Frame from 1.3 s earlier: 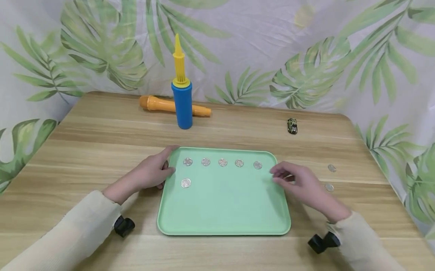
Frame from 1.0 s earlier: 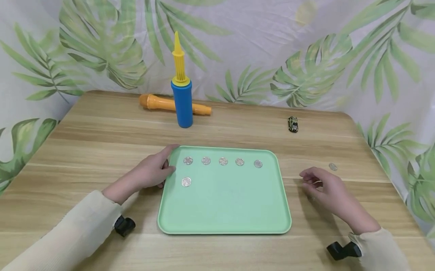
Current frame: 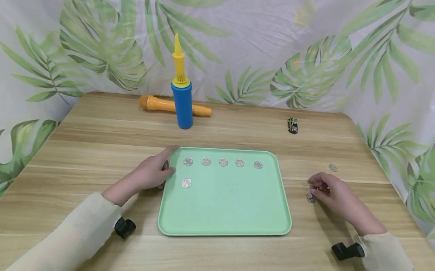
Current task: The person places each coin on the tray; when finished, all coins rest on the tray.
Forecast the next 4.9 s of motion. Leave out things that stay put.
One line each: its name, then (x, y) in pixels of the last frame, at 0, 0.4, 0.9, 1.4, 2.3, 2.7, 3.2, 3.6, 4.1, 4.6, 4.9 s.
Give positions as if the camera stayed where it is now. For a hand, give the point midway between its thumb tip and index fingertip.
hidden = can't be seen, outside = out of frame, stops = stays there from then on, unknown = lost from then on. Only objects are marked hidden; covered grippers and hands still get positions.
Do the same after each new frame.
silver coin: (313, 188) (314, 187) (294, 172) (241, 172) (205, 182) stops
right hand: (300, 186) (300, 186) (283, 174) (232, 173) (197, 181) (195, 182) (195, 182) (214, 179) (291, 161) (324, 165) (323, 166)

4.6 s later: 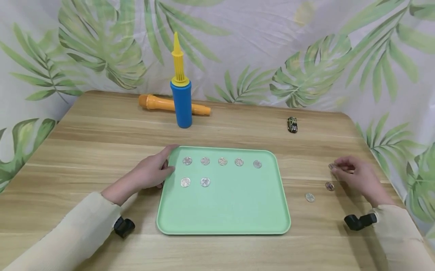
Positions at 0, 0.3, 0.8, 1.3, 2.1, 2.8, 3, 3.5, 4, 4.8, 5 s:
silver coin: (332, 166) (332, 166) (331, 164) (333, 165) (321, 159) (259, 169) (246, 174) (226, 180) stops
right hand: (323, 165) (322, 166) (319, 163) (319, 164) (311, 157) (249, 169) (236, 173) (218, 180) (214, 181) (216, 180) (222, 182)

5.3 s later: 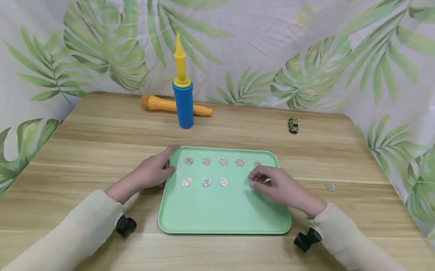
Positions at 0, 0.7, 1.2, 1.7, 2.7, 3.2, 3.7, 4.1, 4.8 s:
silver coin: hidden hidden (310, 195) (310, 196) (263, 176) (242, 181) stops
right hand: (242, 182) (295, 190) (297, 194) (298, 194) (254, 175) (235, 181) stops

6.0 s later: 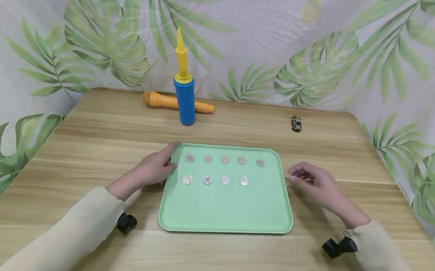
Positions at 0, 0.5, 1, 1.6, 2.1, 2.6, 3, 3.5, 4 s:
silver coin: hidden hidden (333, 183) (333, 183) (332, 184) (304, 181) (275, 180) (262, 183) (263, 183)
right hand: (280, 175) (317, 180) (321, 184) (322, 183) (321, 184) (295, 179) (266, 180) (255, 182) (254, 182)

